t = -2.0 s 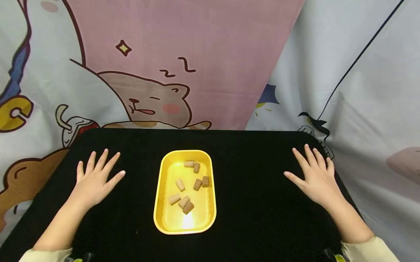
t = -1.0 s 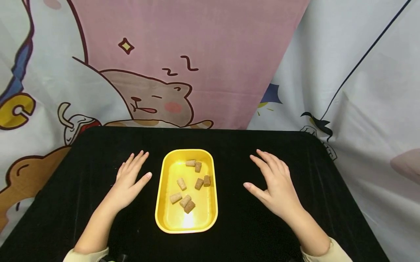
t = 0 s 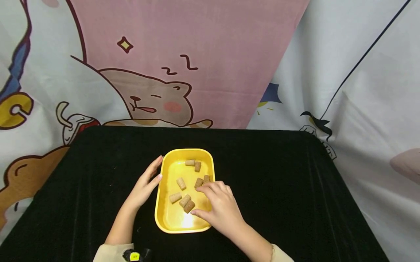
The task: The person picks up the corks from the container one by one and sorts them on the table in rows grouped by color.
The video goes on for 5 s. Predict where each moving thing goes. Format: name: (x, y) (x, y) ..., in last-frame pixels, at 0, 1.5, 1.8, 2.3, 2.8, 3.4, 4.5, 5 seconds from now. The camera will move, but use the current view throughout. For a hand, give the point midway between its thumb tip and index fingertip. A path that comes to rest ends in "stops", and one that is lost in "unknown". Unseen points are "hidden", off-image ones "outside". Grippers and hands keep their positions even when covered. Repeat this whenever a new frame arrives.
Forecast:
brown cork: (190, 207) (189, 206) (188, 205) (188, 203) (187, 202) (186, 199) (216, 167) (225, 161)
right hand: (197, 203) (192, 209) (192, 208) (191, 205) (190, 204) (188, 201) (219, 169) (229, 163)

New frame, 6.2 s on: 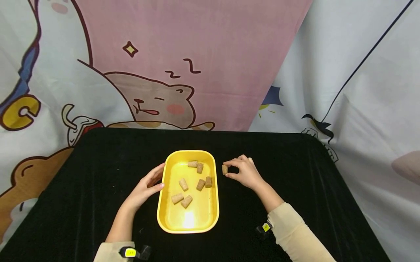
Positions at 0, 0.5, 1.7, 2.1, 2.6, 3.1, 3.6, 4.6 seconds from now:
brown cork: (201, 185) (201, 185) (201, 185) (201, 185) (201, 185) (199, 184) (199, 184) (200, 173)
right hand: (229, 170) (229, 171) (215, 174) (209, 181) (203, 184) (202, 186) (201, 185) (203, 175)

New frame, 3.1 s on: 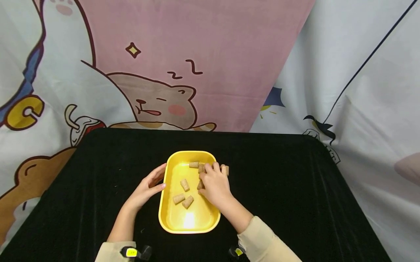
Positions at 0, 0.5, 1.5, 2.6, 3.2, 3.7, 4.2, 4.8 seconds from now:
brown cork: (201, 185) (200, 184) (201, 174) (232, 170) (236, 170) stops
right hand: (203, 187) (202, 185) (205, 176) (236, 172) (241, 171) stops

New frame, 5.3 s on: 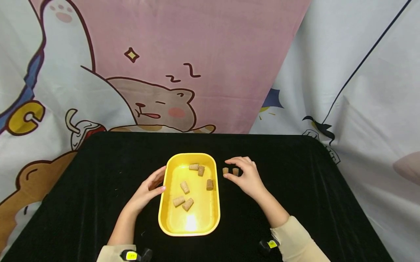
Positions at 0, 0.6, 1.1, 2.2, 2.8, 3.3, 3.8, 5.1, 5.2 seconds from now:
brown cork: (201, 171) (201, 171) (201, 171) (201, 170) (200, 168) (202, 163) (207, 159) (237, 162) (238, 162)
right hand: (229, 170) (213, 169) (206, 168) (204, 172) (204, 170) (207, 163) (212, 161) (243, 163) (245, 163)

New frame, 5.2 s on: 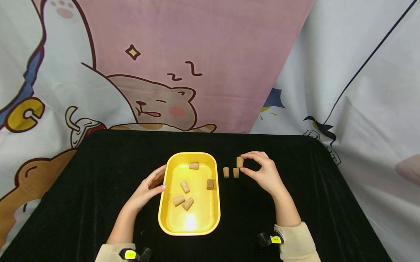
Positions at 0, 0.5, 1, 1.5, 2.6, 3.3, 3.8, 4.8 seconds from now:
brown cork: (240, 162) (248, 165) (247, 170) stops
right hand: (246, 163) (254, 166) (254, 171) (253, 173) (253, 169) (238, 170) (222, 172) (212, 182)

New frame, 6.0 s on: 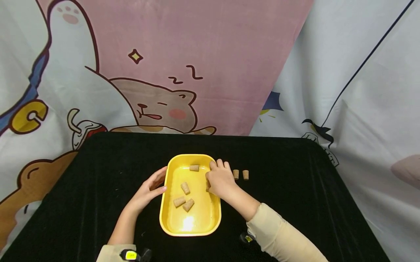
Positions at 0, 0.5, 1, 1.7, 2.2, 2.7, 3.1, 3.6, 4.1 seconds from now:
brown cork: (208, 186) (206, 185) (205, 181) (205, 176) (210, 173) (223, 171) (234, 171) (250, 170) (256, 172)
right hand: (212, 187) (211, 187) (209, 184) (210, 179) (216, 176) (228, 174) (239, 174) (256, 174) (262, 174)

